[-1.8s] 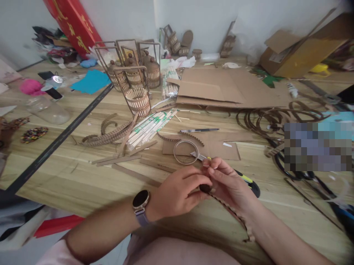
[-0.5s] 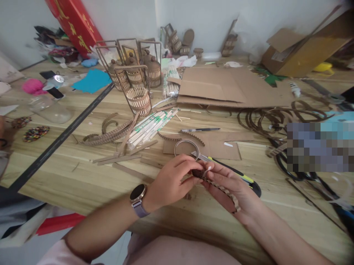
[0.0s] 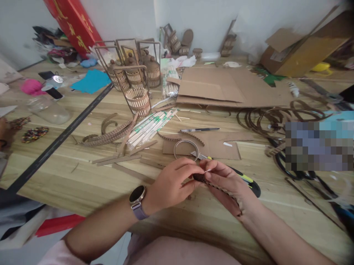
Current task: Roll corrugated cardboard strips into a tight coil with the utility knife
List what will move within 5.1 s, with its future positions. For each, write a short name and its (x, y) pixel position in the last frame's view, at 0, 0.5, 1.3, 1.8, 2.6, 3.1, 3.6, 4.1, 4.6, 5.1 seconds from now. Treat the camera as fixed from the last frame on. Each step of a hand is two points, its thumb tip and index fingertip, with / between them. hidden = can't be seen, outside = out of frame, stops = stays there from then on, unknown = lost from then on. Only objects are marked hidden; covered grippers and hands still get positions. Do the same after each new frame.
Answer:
coiled corrugated cardboard strip: (200, 177) (200, 177) (201, 178) (200, 181) (199, 179) (200, 177) (203, 177) (206, 181) (201, 172) (200, 173)
small piece of white tape: (206, 174) (205, 172) (204, 172) (204, 173) (202, 172) (206, 176) (211, 176) (211, 180) (205, 170) (204, 170)
left hand: (203, 182)/(205, 176) (202, 180)/(203, 175) (194, 177)/(199, 184) (196, 183)/(191, 195) (193, 179)/(189, 193) (192, 177)/(190, 188) (199, 177)/(195, 172) (208, 179)/(193, 178) (206, 173)/(203, 161) (204, 171)/(201, 164)
right hand: (205, 174)/(208, 172) (205, 172)/(209, 170) (204, 173)/(204, 170) (205, 176)/(203, 172) (204, 179)/(202, 176) (200, 182)/(198, 173) (202, 180)/(197, 171) (206, 187)/(197, 172) (208, 176)/(207, 175) (209, 172)/(205, 175)

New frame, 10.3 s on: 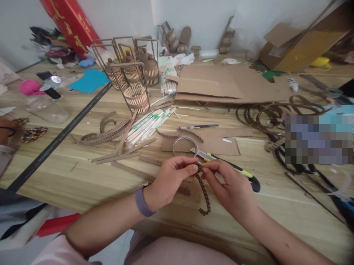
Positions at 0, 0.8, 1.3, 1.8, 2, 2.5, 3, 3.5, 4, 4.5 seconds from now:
coiled corrugated cardboard strip: (198, 169) (198, 167) (199, 171) (198, 169) (197, 168) (195, 163) (192, 161) (195, 167) (201, 181) (203, 191)
left hand: (203, 167)/(199, 160) (202, 166)/(198, 158) (204, 170)/(197, 154) (201, 169)/(196, 156) (200, 166)/(194, 155) (197, 162)/(191, 152) (195, 159)/(190, 150) (200, 165)/(194, 156) (206, 180)/(195, 171) (203, 191)/(196, 191)
right hand: (206, 167)/(202, 170) (206, 168)/(200, 168) (211, 165)/(208, 170) (256, 142)/(255, 144) (267, 142)/(260, 142) (249, 143)/(241, 141) (204, 187)/(194, 186) (210, 184)/(206, 188) (212, 182)/(211, 187) (198, 192)/(213, 184)

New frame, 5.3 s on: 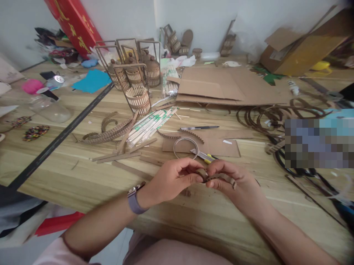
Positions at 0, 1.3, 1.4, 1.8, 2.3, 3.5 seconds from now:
coiled corrugated cardboard strip: (202, 176) (200, 173) (197, 170) (201, 178) (202, 180) (202, 185)
left hand: (204, 178)/(206, 172) (205, 171)/(204, 174) (204, 168)/(200, 174) (211, 178)/(205, 182) (210, 177)/(202, 185) (214, 189)/(201, 192)
right hand: (200, 180)/(209, 179) (200, 175)/(197, 165) (204, 175)/(202, 168) (209, 176)/(210, 179) (208, 179)/(209, 180) (204, 189)/(204, 184)

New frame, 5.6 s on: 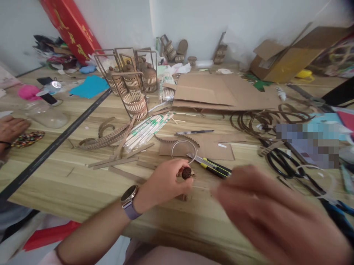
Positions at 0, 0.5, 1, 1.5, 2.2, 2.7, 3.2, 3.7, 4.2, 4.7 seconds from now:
coiled corrugated cardboard strip: (187, 173) (192, 180) (192, 181) (193, 184) (197, 186) (189, 167) (196, 172) (196, 172) stops
thin roll of white tape: (184, 152) (194, 155) (192, 158) (187, 160) (186, 162) (174, 148) (173, 153) stops
small piece of white tape: hidden hidden hidden hidden hidden (225, 149) (206, 169) (205, 170) stops
left hand: (189, 179)/(192, 171) (196, 189)/(197, 180) (195, 187)/(195, 181) (196, 187)/(193, 183) (198, 186)/(200, 180) (191, 171)/(191, 162) (201, 179)/(200, 166) (202, 180)/(200, 166) (204, 181)/(201, 169) (204, 184)/(201, 170)
right hand: (218, 182)/(211, 185) (210, 158)/(208, 159) (214, 159)/(213, 162) (211, 160)/(204, 158) (212, 165)/(209, 169) (226, 150)/(226, 151) (208, 166)/(208, 170) (207, 167)/(208, 171) (205, 167)/(206, 172) (203, 171)/(204, 171)

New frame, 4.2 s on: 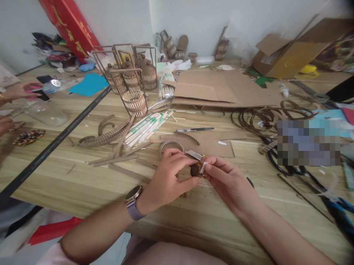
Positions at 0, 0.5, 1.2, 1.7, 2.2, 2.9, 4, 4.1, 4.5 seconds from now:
left hand: (203, 178)/(200, 166) (203, 181)/(200, 167) (197, 175)/(199, 165) (195, 176)/(198, 165) (200, 168)/(197, 163) stops
right hand: (204, 165)/(206, 169) (202, 168)/(203, 168) (202, 169)/(201, 162) (202, 171)/(197, 168) (202, 171)/(195, 163) (204, 168)/(199, 169) stops

